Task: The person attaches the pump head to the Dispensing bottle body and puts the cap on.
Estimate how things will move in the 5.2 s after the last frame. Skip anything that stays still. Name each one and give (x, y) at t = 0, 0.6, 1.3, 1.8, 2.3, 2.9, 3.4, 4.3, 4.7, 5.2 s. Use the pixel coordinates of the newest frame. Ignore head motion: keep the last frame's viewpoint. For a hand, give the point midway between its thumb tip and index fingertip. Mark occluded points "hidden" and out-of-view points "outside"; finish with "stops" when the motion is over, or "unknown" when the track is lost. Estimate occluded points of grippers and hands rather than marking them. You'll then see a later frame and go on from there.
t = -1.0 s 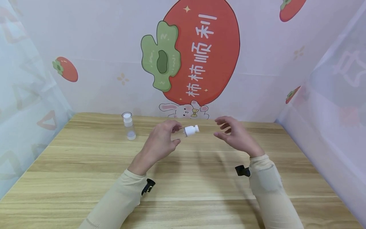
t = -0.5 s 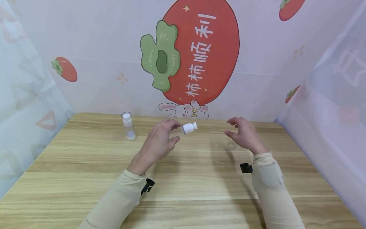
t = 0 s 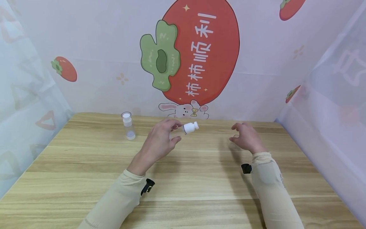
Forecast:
clear plastic cap: hidden (234, 142) (234, 143) (235, 139) (237, 130) (235, 126) (224, 124) (210, 128) (209, 128) (207, 129)
left hand: (178, 133) (178, 134) (178, 136) (178, 137) (179, 137) (179, 136) (179, 137) (181, 139) stops
right hand: (229, 134) (231, 138) (230, 140) (231, 137) (231, 130) (228, 126) (220, 126) (208, 128) (206, 129) (203, 131)

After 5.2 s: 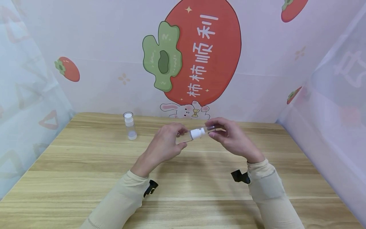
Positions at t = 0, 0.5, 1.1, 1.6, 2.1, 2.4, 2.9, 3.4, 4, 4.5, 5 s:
clear bottle with white pump head: (190, 135) (191, 136) (193, 135) (193, 136) (193, 136) (192, 136) (192, 136) (177, 128) (165, 129) (160, 132) (158, 132)
clear plastic cap: (208, 129) (205, 131) (202, 132) (202, 133) (202, 133) (201, 133) (201, 132) (184, 122) (169, 122) (162, 123) (159, 123)
left hand: (184, 140) (185, 140) (187, 140) (188, 140) (188, 140) (188, 140) (188, 140) (174, 131) (164, 131) (158, 131) (156, 132)
right hand: (204, 131) (202, 133) (200, 133) (199, 134) (199, 135) (198, 135) (198, 132) (203, 129) (202, 132) (200, 135) (198, 137)

